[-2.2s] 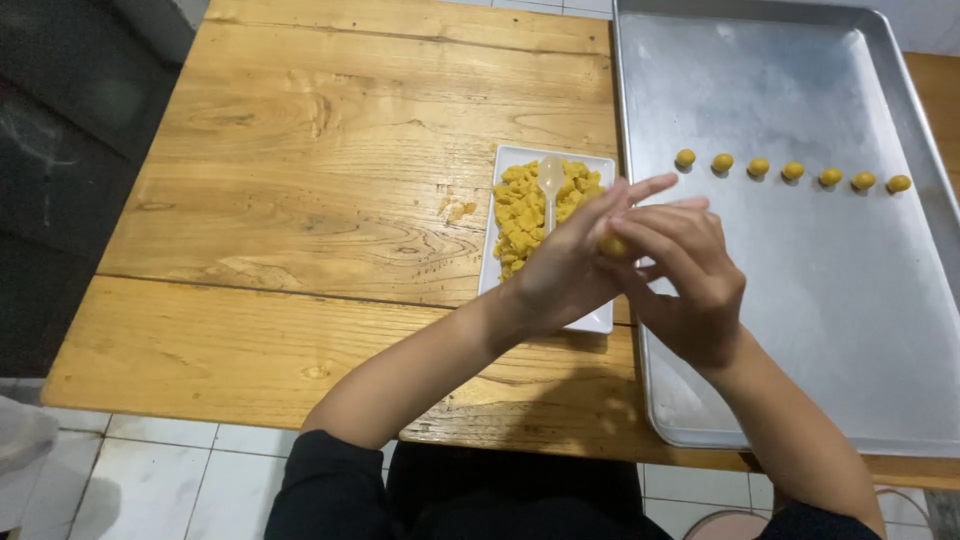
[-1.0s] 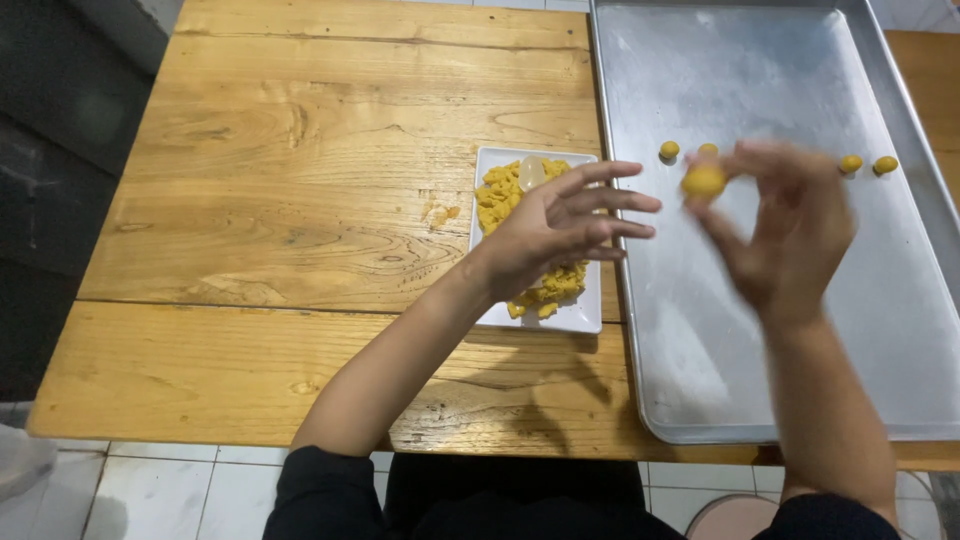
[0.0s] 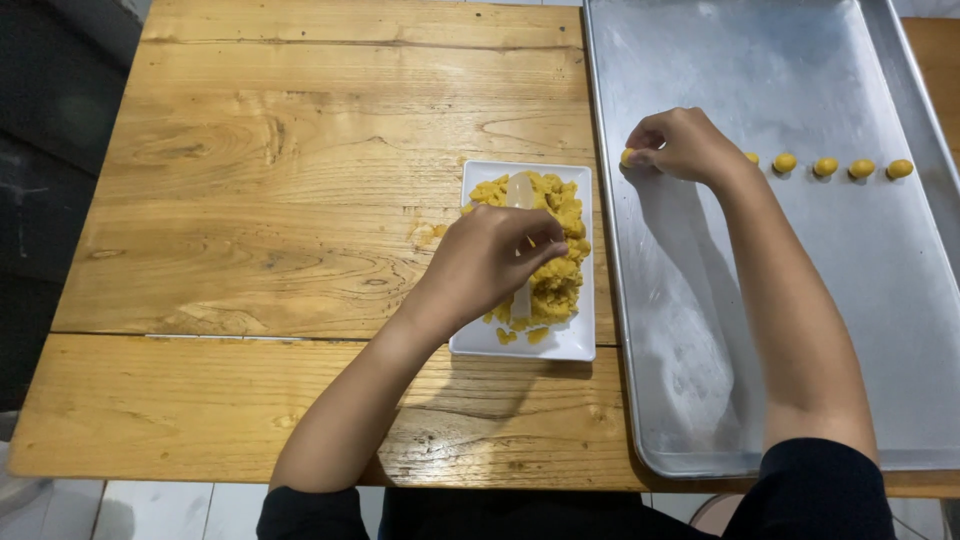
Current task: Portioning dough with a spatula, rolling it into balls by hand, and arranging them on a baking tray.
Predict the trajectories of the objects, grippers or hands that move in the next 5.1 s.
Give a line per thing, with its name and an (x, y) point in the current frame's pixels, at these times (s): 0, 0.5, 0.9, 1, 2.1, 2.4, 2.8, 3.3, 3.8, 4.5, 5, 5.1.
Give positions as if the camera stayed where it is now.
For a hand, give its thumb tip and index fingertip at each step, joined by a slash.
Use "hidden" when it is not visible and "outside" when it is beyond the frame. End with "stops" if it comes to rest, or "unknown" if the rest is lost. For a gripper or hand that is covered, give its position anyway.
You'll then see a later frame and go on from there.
translucent plastic spatula: (521, 247) (521, 247) (515, 237) (531, 244) (419, 249) (413, 265) (410, 258) (407, 254) (436, 269) (431, 277) (444, 274) (446, 272)
yellow dough ball: hidden hidden hidden hidden hidden hidden hidden (527, 240) (547, 256) (540, 265) (551, 265) (551, 265)
left hand: (560, 249)/(565, 242) (537, 251)/(553, 240) (538, 287)/(520, 249) (529, 289)/(523, 255) (442, 249)/(457, 220) (454, 266)/(469, 237) (447, 270)/(462, 246) (427, 256)/(459, 245) (449, 274)/(467, 265) stops
right hand: (633, 163)/(633, 149) (632, 151)/(634, 146) (597, 233)/(584, 217) (588, 263)/(571, 246) (518, 287)/(518, 255) (516, 276)/(524, 265) (523, 270)/(524, 262) (520, 253)/(512, 233) (560, 261)/(545, 233) (540, 263)/(531, 254) (548, 265)/(534, 259) (549, 259)/(537, 254)

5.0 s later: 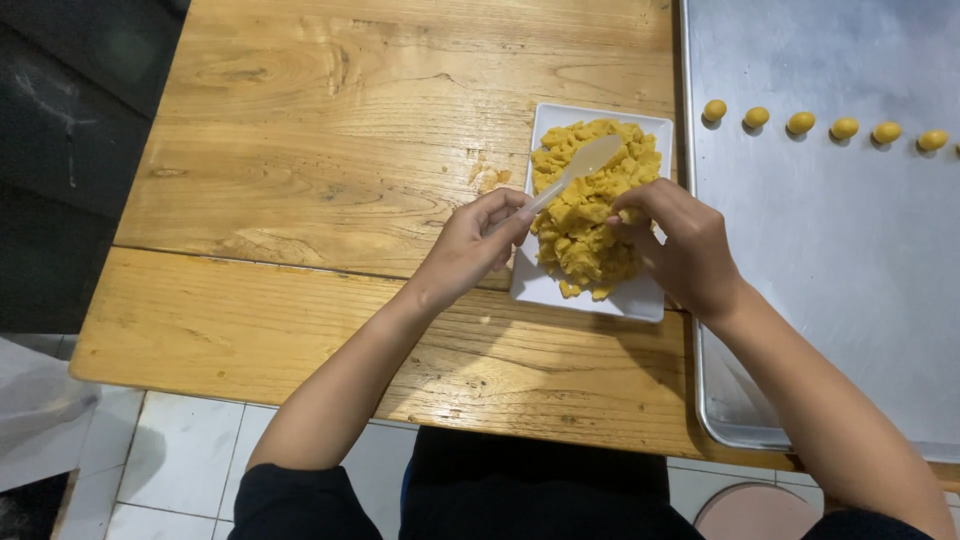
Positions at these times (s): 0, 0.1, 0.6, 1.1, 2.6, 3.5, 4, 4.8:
translucent plastic spatula: (552, 191) (552, 190) (551, 191) (551, 197) (560, 206) (578, 242) (574, 253) (591, 259)
yellow dough ball: (627, 216) (628, 216) (635, 220) (651, 200) (686, 189) (645, 213) (629, 228) (655, 224)
left hand: (528, 215)/(542, 213) (527, 217)/(542, 213) (528, 220)/(542, 214) (526, 219)/(547, 217) (534, 229)/(559, 218) (560, 252)/(583, 246) (558, 262)/(579, 249) (576, 282)/(591, 253)
right hand: (622, 217)/(610, 208) (624, 210)/(616, 202) (628, 230)/(625, 210) (636, 204)/(627, 175) (662, 197)/(647, 194) (642, 223)/(636, 198) (637, 237)/(623, 219) (631, 233)/(618, 220)

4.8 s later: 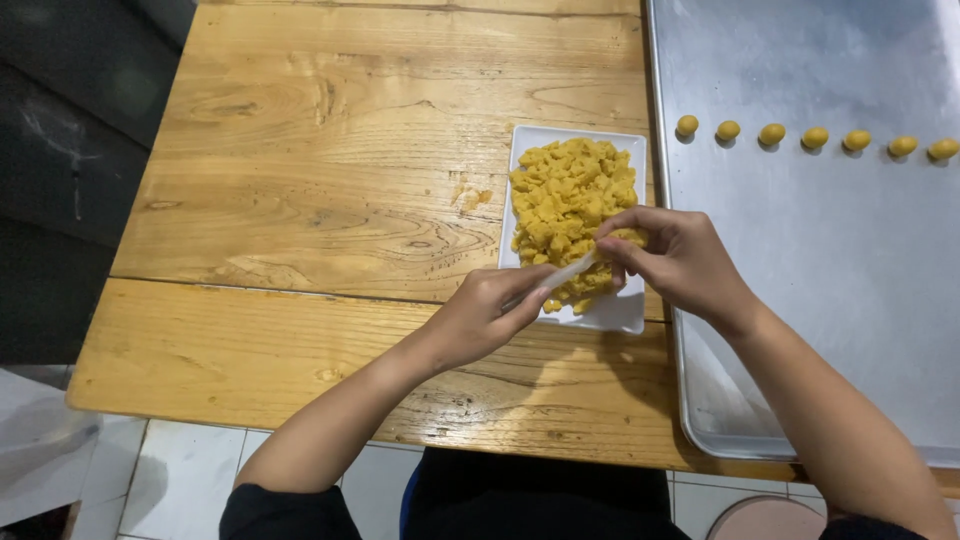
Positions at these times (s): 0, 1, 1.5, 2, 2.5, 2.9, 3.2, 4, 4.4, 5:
translucent plastic spatula: (564, 274) (564, 272) (568, 273) (567, 268) (564, 257) (565, 263) (543, 243) (547, 244) (551, 252) (574, 268)
yellow dough ball: (624, 239) (613, 238) (624, 239) (609, 240) (612, 222) (609, 231) (587, 200) (593, 200) (598, 210) (613, 226)
left hand: (550, 298)/(565, 269) (547, 294)/(562, 266) (551, 300)/(565, 270) (549, 299)/(561, 268) (544, 286)/(556, 256) (546, 289)/(560, 260) (526, 269)/(541, 245) (530, 274)/(542, 248) (543, 283)/(551, 258) (559, 305)/(571, 270)
right hand: (602, 249)/(590, 236) (593, 254)/(587, 227) (600, 246)/(589, 233) (612, 223)/(585, 211) (629, 220)/(608, 198) (632, 209)/(624, 205) (621, 206)/(619, 202) (623, 208)/(613, 192) (595, 245)/(622, 186) (610, 229)/(617, 192)

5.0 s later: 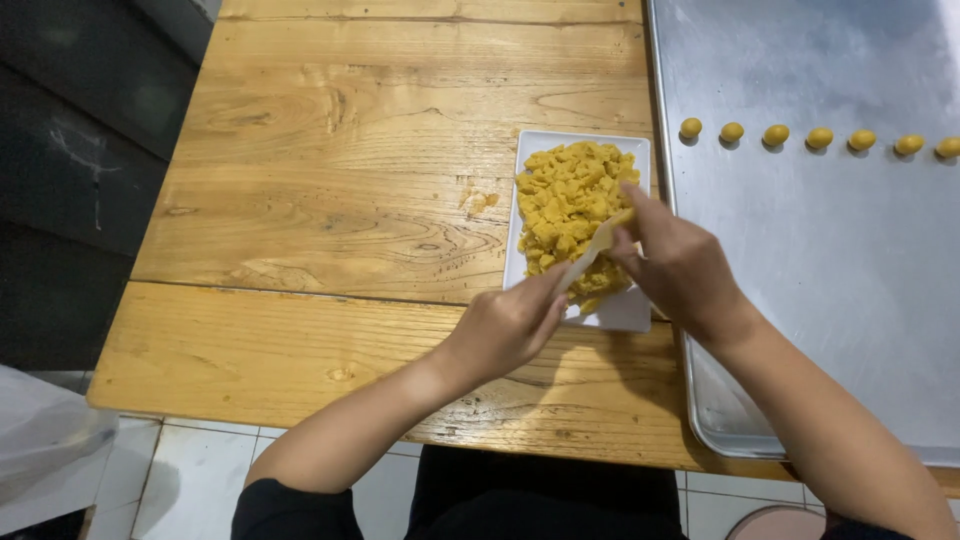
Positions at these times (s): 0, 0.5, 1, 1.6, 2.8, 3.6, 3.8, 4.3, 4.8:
translucent plastic spatula: (579, 266) (589, 189) (578, 282) stops
yellow dough ball: (617, 225) (664, 183) (672, 184) hidden hidden hidden hidden hidden hidden
left hand: (565, 303)/(576, 268) (581, 254)/(574, 202) (767, 170)/(743, 68) (577, 48)/(638, 61) (655, 153)/(773, 144) (656, 132)/(726, 93) (664, 136)/(736, 101) (697, 170)/(767, 134) (650, 179)/(748, 122)
right hand: (615, 229)/(620, 192) (681, 177)/(657, 169) (678, 192)/(674, 162) (621, 172)/(628, 94) (578, 307)/(535, 175) (602, 310)/(529, 177) (622, 291)/(554, 174) (637, 268)/(573, 142) (603, 285)/(557, 146)

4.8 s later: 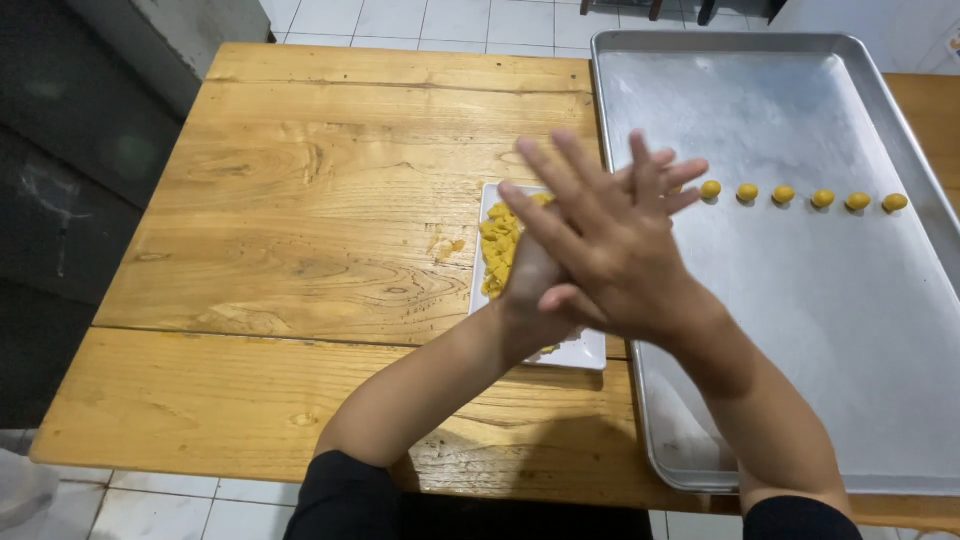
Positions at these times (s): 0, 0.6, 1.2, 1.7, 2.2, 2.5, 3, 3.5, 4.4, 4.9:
left hand: (576, 214)/(658, 168) (569, 215)/(651, 169) (631, 240)/(692, 201) (575, 254)/(623, 168) (632, 269)/(685, 198) (627, 255)/(683, 199) (555, 233)/(605, 180) (548, 215)/(570, 153) (638, 219)/(682, 174) (634, 222)/(689, 178)
right hand: (537, 305)/(498, 187) (503, 371)/(457, 263) (552, 291)/(515, 196) (555, 312)/(495, 219) (513, 376)/(449, 278) (543, 334)/(476, 246) (546, 339)/(480, 236) (547, 329)/(484, 239) (559, 298)/(525, 170) (540, 335)/(490, 215)

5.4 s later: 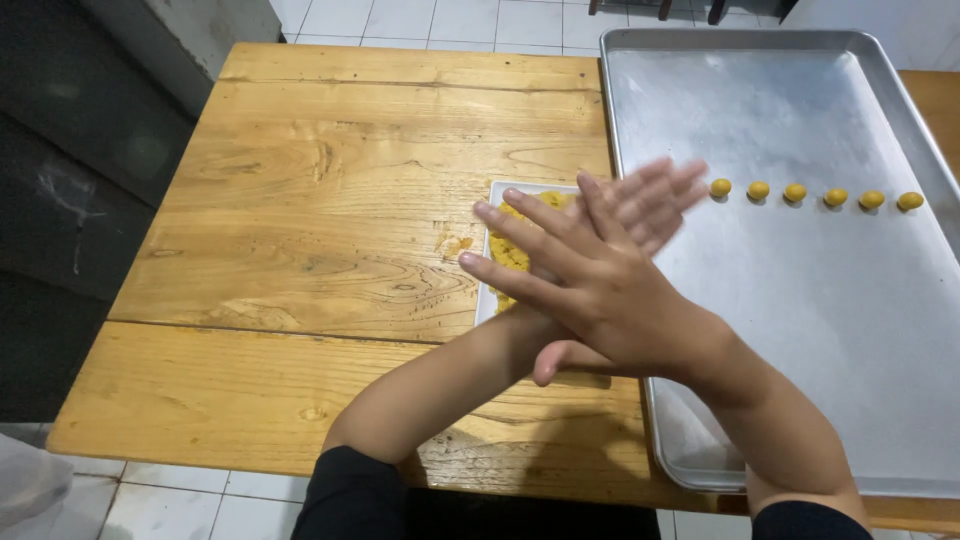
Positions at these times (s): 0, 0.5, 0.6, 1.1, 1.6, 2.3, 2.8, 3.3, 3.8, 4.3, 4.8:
yellow dough ball: hidden hidden hidden hidden (588, 226) (610, 199) (630, 190) (629, 185) (664, 181) outside (938, 224)
left hand: (581, 191)/(669, 159) (644, 216)/(704, 183) (666, 225)/(727, 199) (622, 185)/(692, 164) (594, 155)/(634, 153) (616, 149)/(681, 134) (616, 192)/(661, 149) (619, 190)/(649, 141) (632, 195)/(667, 134) (851, 392)/(851, 388) (804, 415)/(823, 410)
right hand: (538, 384)/(465, 268) (570, 286)/(534, 166) (574, 280)/(547, 153) (566, 300)/(528, 181) (632, 173)/(627, 150) (597, 204)/(610, 186) (602, 197)/(649, 154) (613, 176)/(631, 162) (649, 184)/(679, 162) outside (931, 228)/(937, 213)

